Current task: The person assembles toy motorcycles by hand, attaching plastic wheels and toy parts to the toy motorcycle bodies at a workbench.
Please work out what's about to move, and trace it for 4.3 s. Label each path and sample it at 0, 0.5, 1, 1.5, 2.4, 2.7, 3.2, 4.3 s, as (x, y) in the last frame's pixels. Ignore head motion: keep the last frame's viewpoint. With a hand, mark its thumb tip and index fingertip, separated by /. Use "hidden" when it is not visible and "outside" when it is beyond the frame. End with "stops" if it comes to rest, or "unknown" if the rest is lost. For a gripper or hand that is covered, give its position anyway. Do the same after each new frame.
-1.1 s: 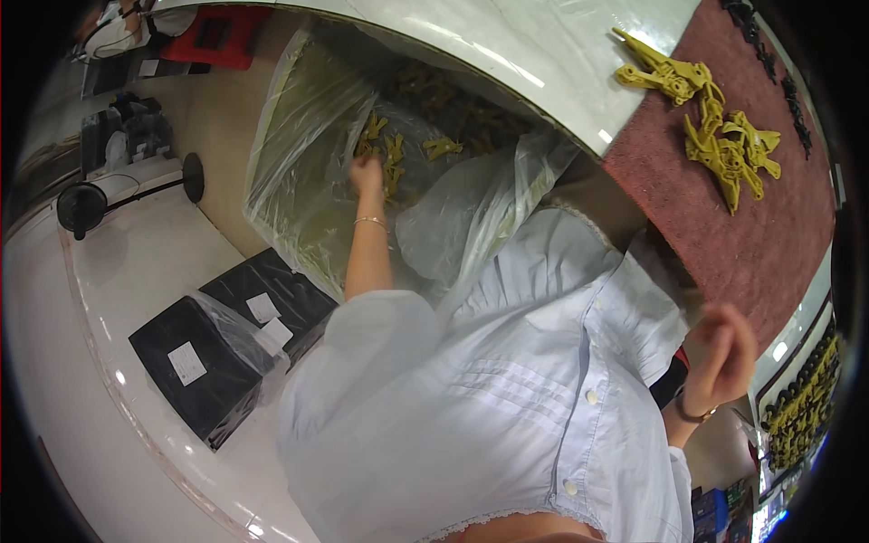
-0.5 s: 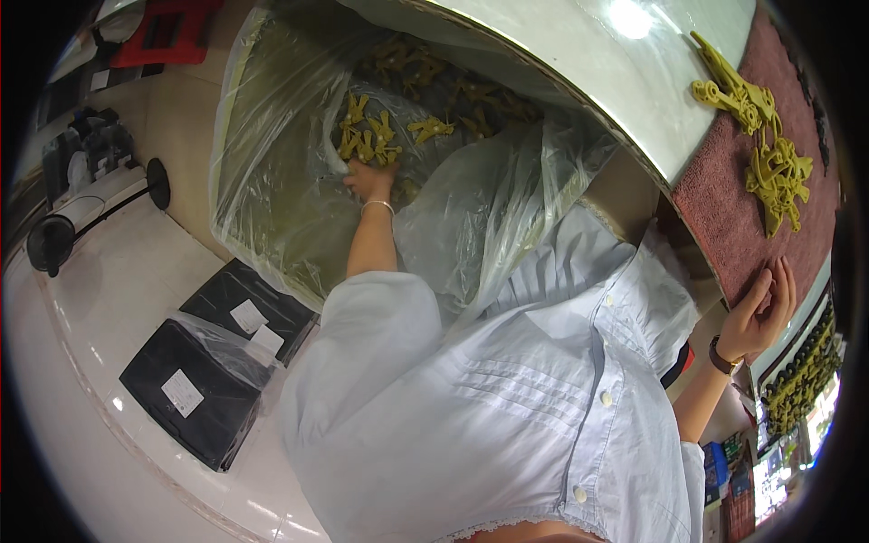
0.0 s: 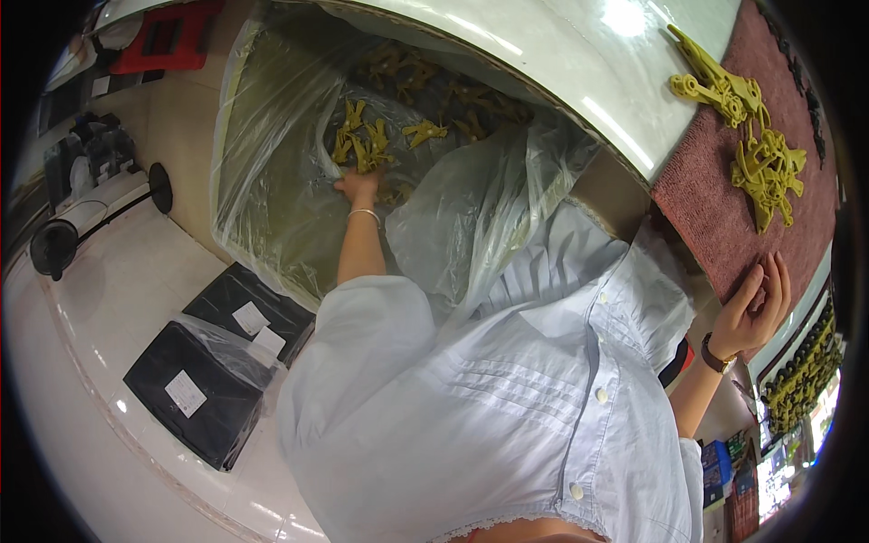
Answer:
bunch of yellow plastic toy motorcycle bodies: (361, 157) (297, 163) (793, 195) (746, 156) stops
left hand: (382, 169)/(357, 169) (309, 158)/(286, 166) (783, 223)/(795, 158) (391, 90)/(372, 83) (420, 223)/(405, 202) (414, 162)/(393, 135) (427, 137)/(416, 126) unknown
right hand: (764, 268)/(772, 257) (757, 263)/(766, 253) (747, 256)/(757, 248) (752, 251)/(771, 240) (755, 254)/(773, 243) (754, 257)/(769, 246) (746, 255)/(763, 245) (782, 298)/(798, 274)

